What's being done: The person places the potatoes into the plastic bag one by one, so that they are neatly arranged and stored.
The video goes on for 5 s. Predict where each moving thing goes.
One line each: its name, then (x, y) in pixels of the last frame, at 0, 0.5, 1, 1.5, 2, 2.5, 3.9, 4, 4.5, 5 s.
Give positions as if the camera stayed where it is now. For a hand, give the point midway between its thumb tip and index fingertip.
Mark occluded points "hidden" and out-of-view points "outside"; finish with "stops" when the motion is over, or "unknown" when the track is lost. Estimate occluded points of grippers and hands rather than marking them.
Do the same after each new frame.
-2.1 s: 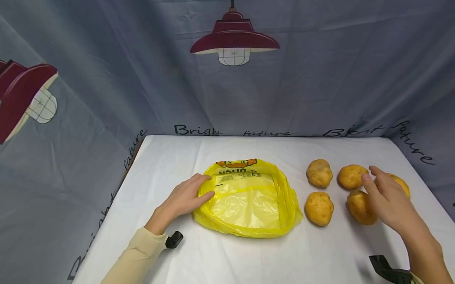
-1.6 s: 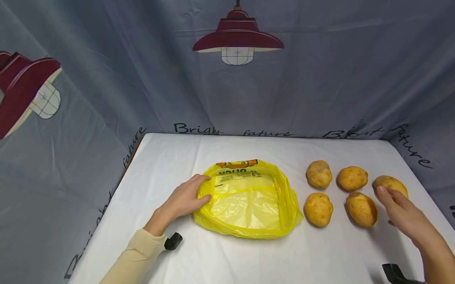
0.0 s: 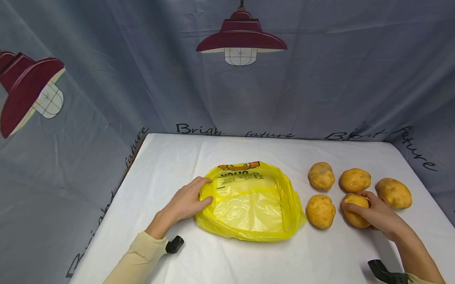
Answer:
yellow potato: (358, 211) (360, 208) (363, 206) (366, 204) (354, 191) (329, 184) (266, 183) stops

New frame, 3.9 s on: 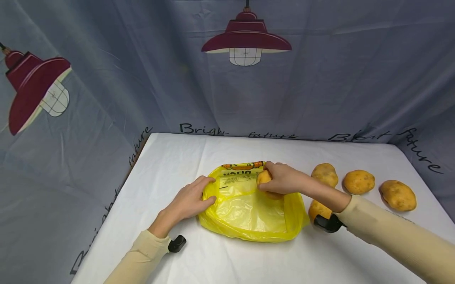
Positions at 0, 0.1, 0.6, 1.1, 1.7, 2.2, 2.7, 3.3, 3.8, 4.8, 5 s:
right hand: (268, 180) (266, 179) (265, 180) (267, 182) (267, 182) (266, 182) (268, 175) (270, 165) (284, 166) (330, 182) (336, 189)

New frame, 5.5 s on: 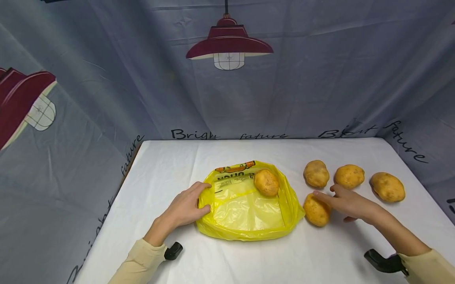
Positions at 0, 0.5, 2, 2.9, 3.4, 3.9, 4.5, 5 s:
yellow potato: (317, 210) (317, 210) (321, 202) (303, 178) (282, 173) (263, 176) (245, 186) (240, 190)
right hand: (330, 191) (330, 192) (323, 187) (300, 168) (282, 164) (263, 169) (243, 180) (236, 184)

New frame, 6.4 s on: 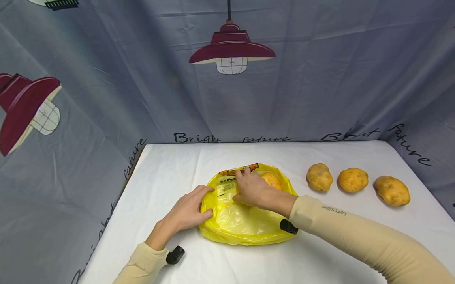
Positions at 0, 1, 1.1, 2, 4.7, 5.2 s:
right hand: (241, 187) (258, 168) (261, 168) (306, 165) unknown

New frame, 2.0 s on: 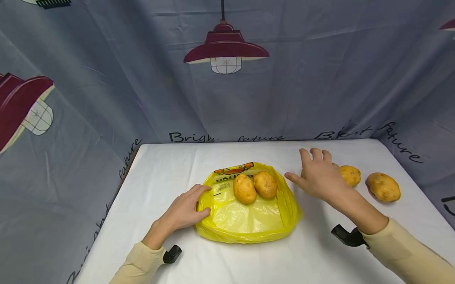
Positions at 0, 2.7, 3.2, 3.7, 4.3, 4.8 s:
large oval yellow potato: (382, 187) hidden hidden hidden (365, 177) (342, 173)

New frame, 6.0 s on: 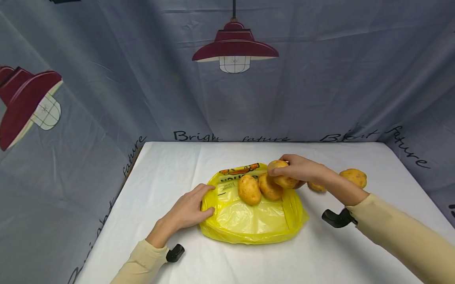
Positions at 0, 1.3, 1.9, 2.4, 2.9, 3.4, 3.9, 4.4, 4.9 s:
large oval yellow potato: (284, 174) (228, 182) (222, 189) (222, 191) (221, 190) (222, 189) stops
right hand: (279, 170) (229, 180) (223, 185) (223, 188) (223, 188) (222, 187) (221, 183) (228, 174) (246, 167)

